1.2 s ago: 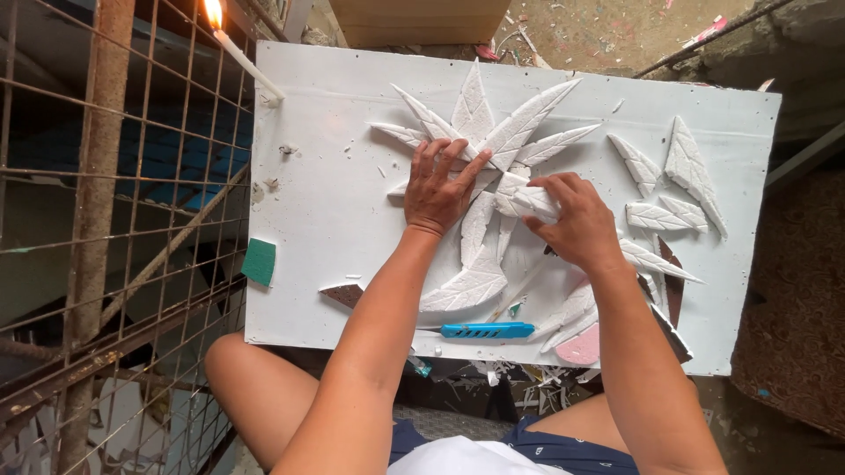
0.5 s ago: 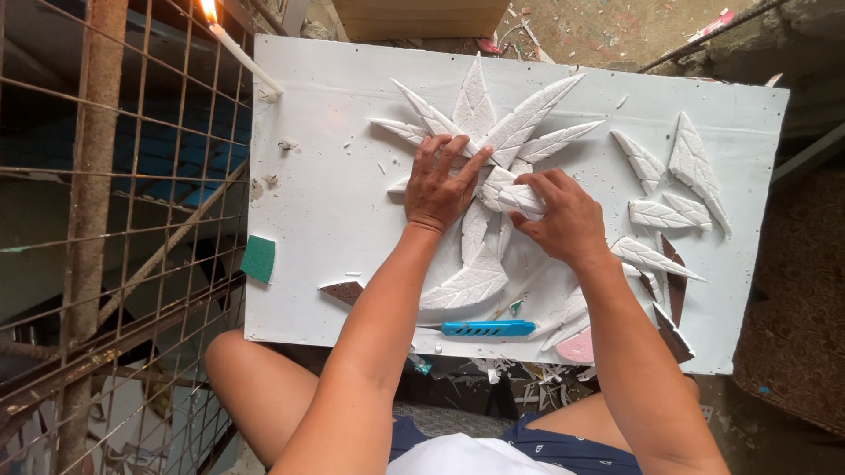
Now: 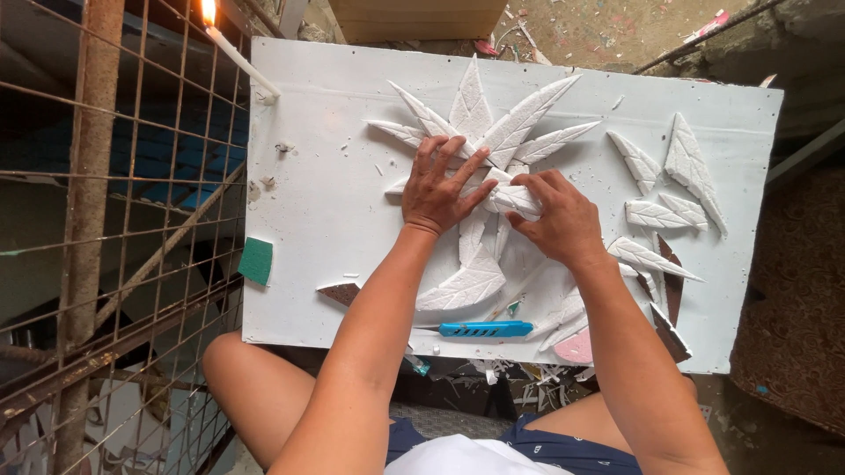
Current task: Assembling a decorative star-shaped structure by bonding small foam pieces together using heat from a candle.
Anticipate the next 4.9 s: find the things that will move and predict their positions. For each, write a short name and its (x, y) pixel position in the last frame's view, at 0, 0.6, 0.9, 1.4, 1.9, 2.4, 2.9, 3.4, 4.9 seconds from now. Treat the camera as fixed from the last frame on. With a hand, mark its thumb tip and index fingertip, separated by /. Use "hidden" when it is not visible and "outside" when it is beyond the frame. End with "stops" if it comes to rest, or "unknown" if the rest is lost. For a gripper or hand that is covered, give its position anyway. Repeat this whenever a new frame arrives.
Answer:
slender curved white foam leaf: hidden (582, 162) (561, 176) (576, 207) stops
short white foam leaf with blunt end: (652, 214) (652, 214) (652, 214) (661, 211) (667, 208) (565, 170) (540, 171) (536, 171) (542, 176)
left hand: (493, 180)/(488, 150) (491, 179)/(487, 150) (491, 178)/(486, 150) (492, 178)/(487, 152) (494, 177)/(490, 150) (493, 177)/(486, 150) (491, 178)/(486, 150) (491, 179)/(486, 152) (477, 165)/(479, 132)
right hand: (509, 215)/(513, 181) (597, 165)/(584, 145) (570, 180)/(567, 158) (628, 171)/(626, 155) (675, 218)/(674, 194) (544, 187)/(558, 162) (528, 173)/(536, 162) (526, 168)/(536, 162) (714, 204)/(722, 194)

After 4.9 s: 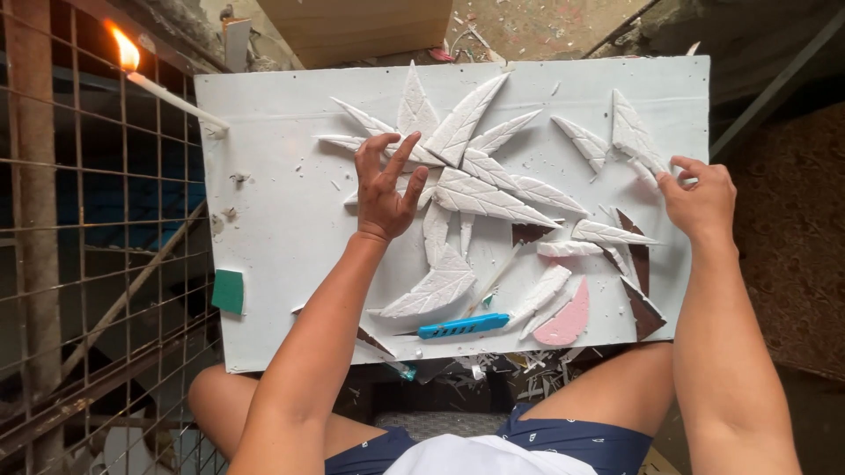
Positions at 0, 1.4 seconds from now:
broad triangular white foam leaf: (634, 137) (692, 147)
left hand: (421, 169)/(418, 136) (436, 320)/(435, 292)
right hand: (662, 173)/(669, 162) (685, 202)/(703, 186)

